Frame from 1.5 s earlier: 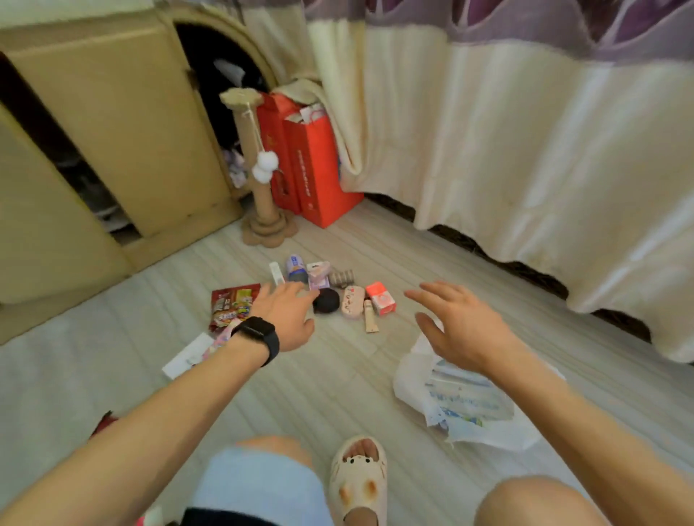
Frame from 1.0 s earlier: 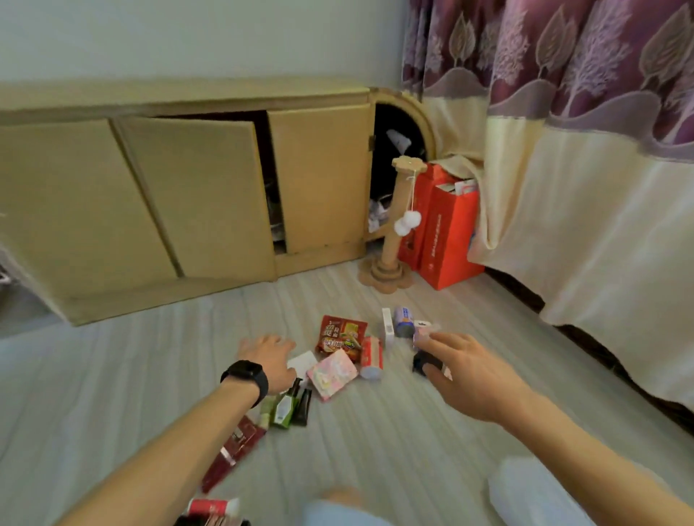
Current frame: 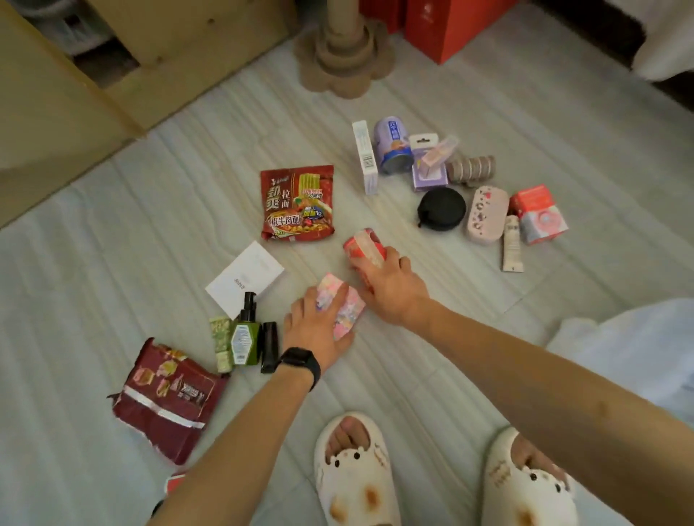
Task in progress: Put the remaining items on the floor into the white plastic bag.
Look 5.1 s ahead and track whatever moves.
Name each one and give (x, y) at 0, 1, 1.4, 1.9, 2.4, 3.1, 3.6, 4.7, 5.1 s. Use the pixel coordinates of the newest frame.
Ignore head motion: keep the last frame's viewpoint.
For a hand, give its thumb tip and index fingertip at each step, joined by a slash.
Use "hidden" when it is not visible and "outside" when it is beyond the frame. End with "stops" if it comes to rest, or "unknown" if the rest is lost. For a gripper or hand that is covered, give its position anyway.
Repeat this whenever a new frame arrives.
white plastic bag: (634, 352) (634, 352) (634, 352) (667, 351) stops
pink patterned box: (339, 304) outside outside (661, 354) stops
red canister with white lid: (365, 251) outside outside outside stops
round black case: (441, 208) (441, 208) (441, 208) (441, 208) (441, 208) (441, 208) (407, 214) (479, 338) (691, 427)
small red and white box: (538, 214) (538, 214) (538, 214) (538, 214) (538, 214) (538, 214) (451, 262) outside outside
pink oval case: (487, 214) (487, 214) (487, 214) (487, 214) (487, 214) (487, 214) (422, 285) (419, 322) (419, 322)
small cream tube: (512, 244) (512, 244) (512, 244) (512, 244) (512, 244) (512, 244) (447, 284) (518, 375) (518, 375)
left hand: (351, 331)/(342, 283) outside outside/(693, 355) (658, 370)/(679, 331) (480, 329)/(520, 283) (398, 372)/(375, 303) (408, 267)/(428, 212) (526, 379)/(503, 317) outside
right hand: (357, 289)/(354, 260) outside outside outside (669, 387)/(684, 318) (509, 225)/(524, 184) (437, 284)/(445, 246) outside outside

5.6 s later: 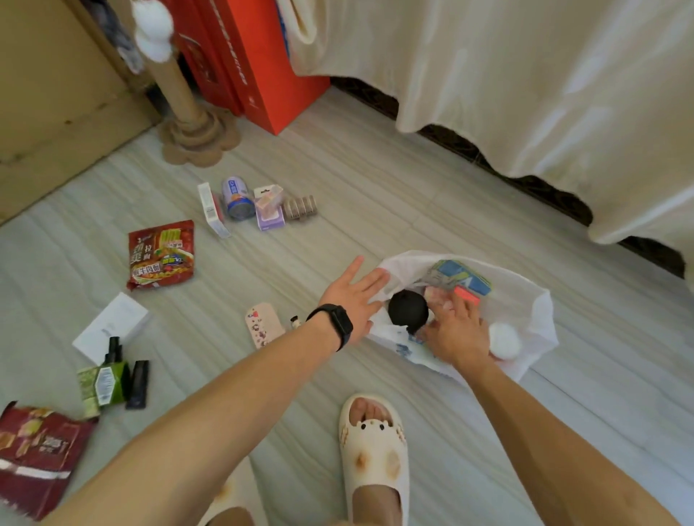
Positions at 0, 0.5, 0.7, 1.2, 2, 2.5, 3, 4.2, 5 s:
pink oval case: (265, 325) (265, 325) (265, 325) (265, 325) (265, 354) (301, 349) (450, 324) hidden hidden
small cream tube: (295, 322) (295, 322) (295, 322) (302, 329) (334, 335) (418, 311) (425, 313) stops
dark brown bottle with pink label: hidden hidden outside outside outside outside outside outside (143, 407)
red tube with white cap: outside outside outside outside outside outside outside outside (116, 409)
left hand: (375, 320)/(385, 295) (257, 322)/(288, 281) (199, 354)/(210, 305) (232, 391)/(209, 355) (272, 378)/(272, 331) (304, 381)/(314, 301) (406, 341)/(403, 311) (80, 430)/(68, 402) (164, 427)/(143, 385)
right hand: (425, 324)/(430, 302) (349, 338)/(347, 291) (292, 359)/(283, 314) (296, 352)/(288, 322) (327, 354)/(313, 325) (408, 319)/(408, 313) (455, 320)/(476, 313) (218, 385)/(208, 348) (184, 405)/(207, 367)

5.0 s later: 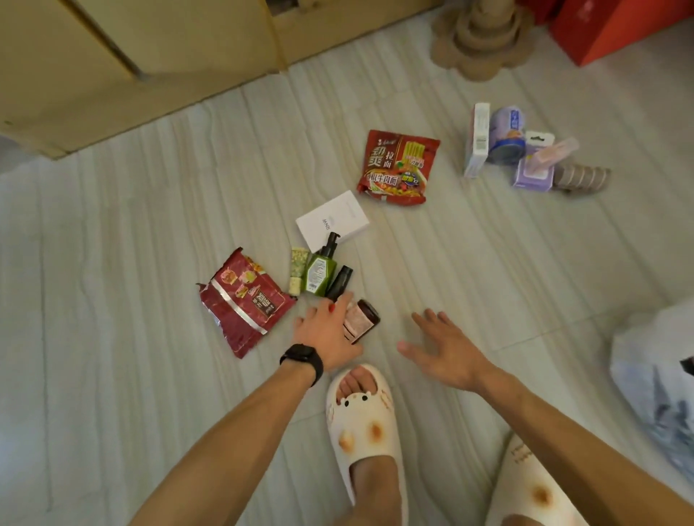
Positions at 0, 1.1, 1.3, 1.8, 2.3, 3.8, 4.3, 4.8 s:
white plastic bag: (659, 380) (659, 380) (659, 380) (668, 369) (658, 372) outside outside outside
dark brown bottle with pink label: (358, 321) outside outside outside outside hidden hidden hidden
red tube with white cap: (332, 308) outside outside outside outside stops
left hand: (361, 346)/(351, 294) outside outside outside outside outside outside (629, 414)/outside
right hand: (398, 343)/(413, 310) outside outside outside outside outside outside outside

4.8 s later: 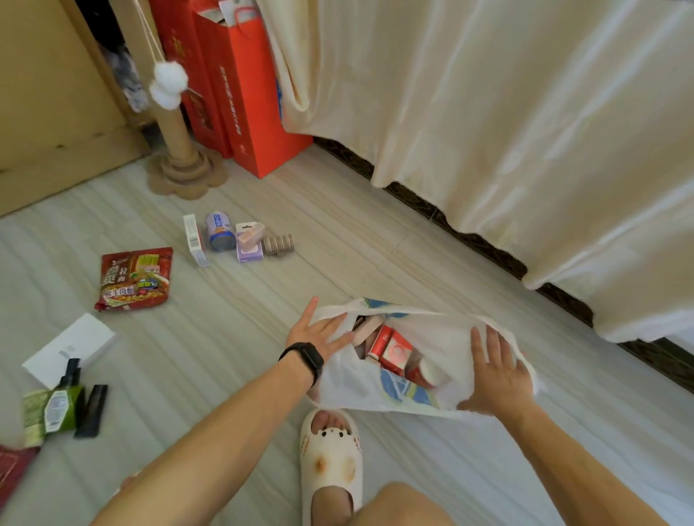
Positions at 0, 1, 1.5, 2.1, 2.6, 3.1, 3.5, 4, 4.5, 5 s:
white plastic bag: (418, 360) (317, 349) (317, 349) (317, 349) (317, 349) (317, 349) (317, 349) (413, 366) (404, 353) (404, 353)
green pump bottle: (63, 403) (63, 403) (63, 403) (151, 400) (130, 405) (297, 311) (398, 377) (395, 346) (370, 348) hidden
black tube: (92, 410) (92, 410) (92, 410) (168, 402) (207, 392) (398, 372) hidden hidden hidden hidden
left hand: (323, 381)/(351, 329) outside (69, 422)/(40, 393) (157, 408)/(136, 389) (129, 428)/(123, 399) (280, 335)/(297, 293) (387, 398)/(403, 353) (347, 355)/(343, 334) (343, 349)/(363, 311) (70, 331)/(90, 277)
right hand: (447, 400)/(480, 326) (126, 372)/(110, 327) (192, 422)/(173, 387) (168, 428)/(156, 381) (181, 414)/(201, 384) (411, 347)/(389, 356) (406, 359)/(394, 364) (410, 337)/(417, 342) (380, 371)/(379, 341) (192, 323)/(181, 283)

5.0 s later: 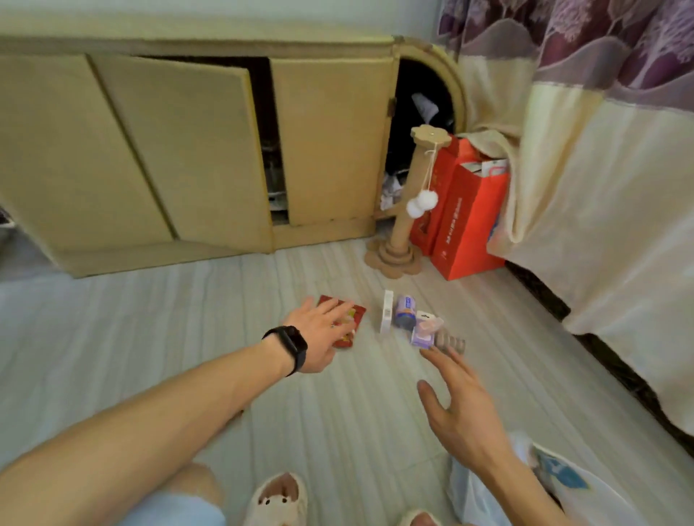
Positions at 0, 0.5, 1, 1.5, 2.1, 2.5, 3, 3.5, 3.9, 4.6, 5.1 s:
white plastic bag: (548, 486) (548, 486) (548, 486) (548, 486) (548, 486) (548, 486) (548, 486) outside outside (539, 498) (539, 498)
light green tube: (248, 384) (248, 384) (250, 378) (316, 419) (507, 343) outside (554, 508) (532, 476) hidden hidden hidden
maroon snack bag: (200, 410) (200, 410) (201, 405) (228, 438) (428, 336) (500, 434) outside outside (532, 510) (516, 487) (516, 487)
left hand: (333, 348)/(354, 318) (203, 430)/(198, 391) (237, 419)/(199, 379) (242, 458)/(235, 425) (412, 371)/(429, 326) (501, 475)/(513, 422) outside (467, 476)/(480, 484) (491, 436)/(525, 462) (377, 368)/(403, 350) (268, 405)/(271, 378)
right hand: (419, 384)/(420, 351) (286, 431)/(274, 409) (237, 393)/(235, 376) (319, 432)/(313, 427) (520, 372)/(505, 366) outside outside outside outside (461, 395)/(468, 355) (342, 395)/(344, 370)

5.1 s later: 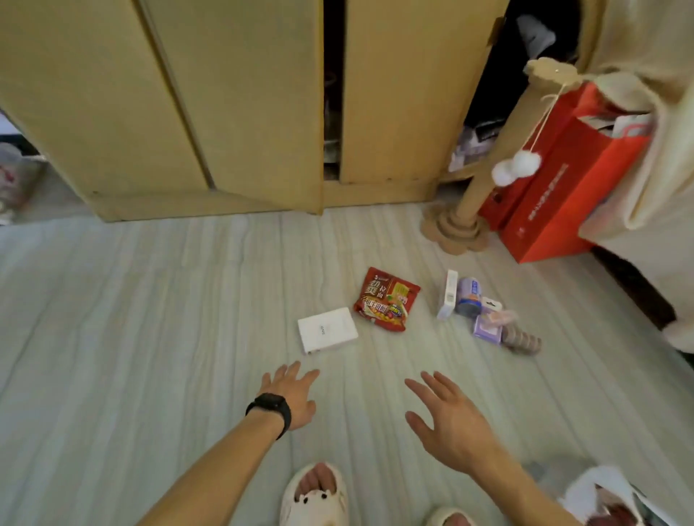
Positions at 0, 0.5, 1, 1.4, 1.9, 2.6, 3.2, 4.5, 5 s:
white plastic bag: (602, 493) (602, 493) (602, 493) (602, 493) (602, 493) (602, 493) outside outside outside
flat white box: (327, 330) (327, 327) (319, 377) (316, 384) (325, 390) (569, 396) outside outside hidden
red instant noodle packet: (386, 298) (386, 298) (386, 294) (387, 343) (402, 423) outside outside outside outside
left hand: (314, 400)/(316, 365) (332, 369)/(334, 332) (332, 393)/(328, 358) (330, 402)/(326, 363) (331, 411)/(328, 370) (560, 438)/(590, 370) outside outside outside
right hand: (406, 407)/(407, 373) (384, 439)/(387, 397) (366, 336)/(372, 300) (365, 373)/(378, 356) (387, 447)/(408, 402) outside outside outside outside

